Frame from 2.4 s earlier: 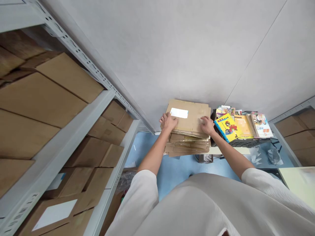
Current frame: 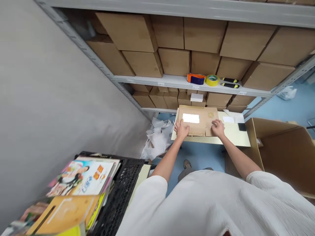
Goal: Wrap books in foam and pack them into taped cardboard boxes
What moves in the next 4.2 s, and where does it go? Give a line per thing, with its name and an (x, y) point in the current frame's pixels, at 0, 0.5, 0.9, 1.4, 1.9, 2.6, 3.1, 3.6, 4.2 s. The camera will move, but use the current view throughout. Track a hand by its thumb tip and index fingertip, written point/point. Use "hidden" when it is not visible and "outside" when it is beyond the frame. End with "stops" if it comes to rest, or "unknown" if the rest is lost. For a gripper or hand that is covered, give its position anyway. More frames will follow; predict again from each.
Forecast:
small cardboard box with white label: (198, 121) (206, 125) (205, 128) (205, 129) (204, 129) (206, 115) (209, 115) (209, 116) (209, 118)
left hand: (187, 126)/(182, 120) (196, 129)/(192, 123) (194, 131)/(191, 126) (193, 126)/(191, 122) (192, 122)/(189, 120) (190, 110)/(189, 111) (197, 118)/(197, 110) stops
right hand: (213, 126)/(212, 123) (218, 131)/(218, 129) (219, 132)/(218, 130) (218, 128)/(219, 127) (218, 126)/(220, 125) (223, 113)/(223, 114) (222, 112)/(222, 110) (221, 116)/(221, 110) (218, 116)/(219, 115)

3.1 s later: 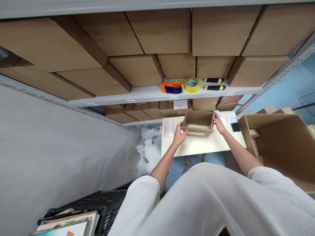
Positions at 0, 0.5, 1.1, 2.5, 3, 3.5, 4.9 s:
small cardboard box with white label: (198, 123) (199, 125) (199, 126) (201, 127) (196, 131) stops
orange and blue tape dispenser: (172, 87) (172, 87) (172, 87) (172, 87) (172, 87) (172, 87) (195, 122)
right hand: (212, 117)/(212, 113) (212, 122)/(211, 115) (208, 123)/(210, 121) (212, 122)/(211, 119) (205, 124)/(204, 121) (205, 126)/(204, 122) (201, 121)/(201, 117)

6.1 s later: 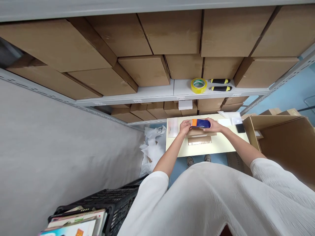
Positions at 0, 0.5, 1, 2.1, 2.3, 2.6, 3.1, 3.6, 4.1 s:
left hand: (192, 125)/(190, 121) (190, 124)/(185, 119) (183, 124)/(176, 121) (186, 128)/(182, 126) (188, 128)/(184, 126) (189, 128)/(183, 124) (189, 128)/(187, 126) (197, 137)/(193, 118) (194, 138)/(193, 119)

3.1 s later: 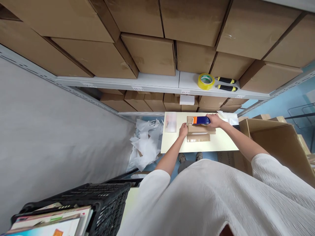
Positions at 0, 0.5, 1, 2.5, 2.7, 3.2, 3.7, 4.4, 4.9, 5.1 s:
orange and blue tape dispenser: (201, 120) (200, 121) (200, 123) (218, 124) (218, 124) (218, 126) (220, 127) (214, 127) (216, 129) (221, 122)
left hand: (188, 125)/(186, 122) (195, 134)/(192, 115) (192, 135)/(192, 116) (184, 135)/(186, 117) (183, 135)/(186, 117) (190, 136)/(192, 117) (202, 137)/(208, 121) (201, 137)/(207, 121) (202, 137)/(208, 122) (205, 136)/(207, 120)
right hand: (203, 125)/(206, 121) (204, 125)/(201, 118) (207, 125)/(201, 118) (225, 127)/(221, 121) (224, 127)/(221, 121) (222, 129)/(221, 124) (224, 130)/(223, 126) (219, 130)/(218, 125) (219, 131)/(219, 127) (224, 126)/(225, 122)

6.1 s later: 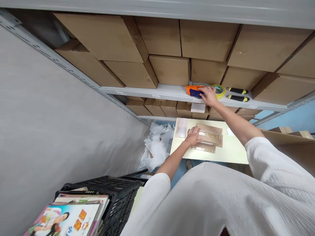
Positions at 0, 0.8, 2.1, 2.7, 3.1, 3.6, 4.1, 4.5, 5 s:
small cardboard box with white label: (207, 136) (207, 136) (207, 134) (208, 126) (207, 133) (208, 134) (209, 127) (209, 130) (210, 133)
left hand: (203, 140)/(201, 129) (203, 135)/(201, 126) (197, 128)/(195, 123) (195, 134)/(194, 128) (197, 138)/(193, 131) (199, 125)/(194, 121) (197, 125)/(194, 122) (199, 134)/(197, 128) (200, 140)/(206, 133)
right hand: (199, 95)/(196, 88) (216, 134)/(219, 127) (218, 133)/(221, 129) (222, 136)/(222, 131) (220, 135)/(219, 137) (221, 126)/(221, 124) (225, 125)/(223, 126) (221, 131)/(222, 128) (225, 135)/(224, 129)

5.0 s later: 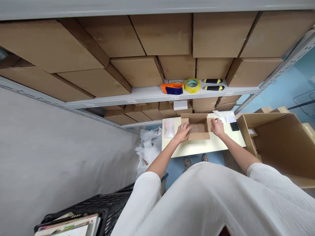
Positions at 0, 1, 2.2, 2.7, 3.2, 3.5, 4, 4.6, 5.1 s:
pink book wrapped in white foam: (169, 128) (169, 128) (170, 128) (171, 128) (165, 129) (158, 120) (191, 116) (193, 128) (191, 128)
left hand: (189, 136)/(192, 128) (187, 137)/(183, 125) (169, 130)/(165, 131) (170, 131)/(165, 130) (164, 132)/(164, 131) (157, 126)/(155, 124) (184, 123)/(186, 122) (188, 126)/(189, 123) (175, 124)/(173, 120)
right hand: (211, 126)/(210, 120) (200, 133)/(198, 118) (204, 135)/(201, 117) (203, 135)/(201, 117) (203, 135)/(200, 117) (201, 135)/(200, 117) stops

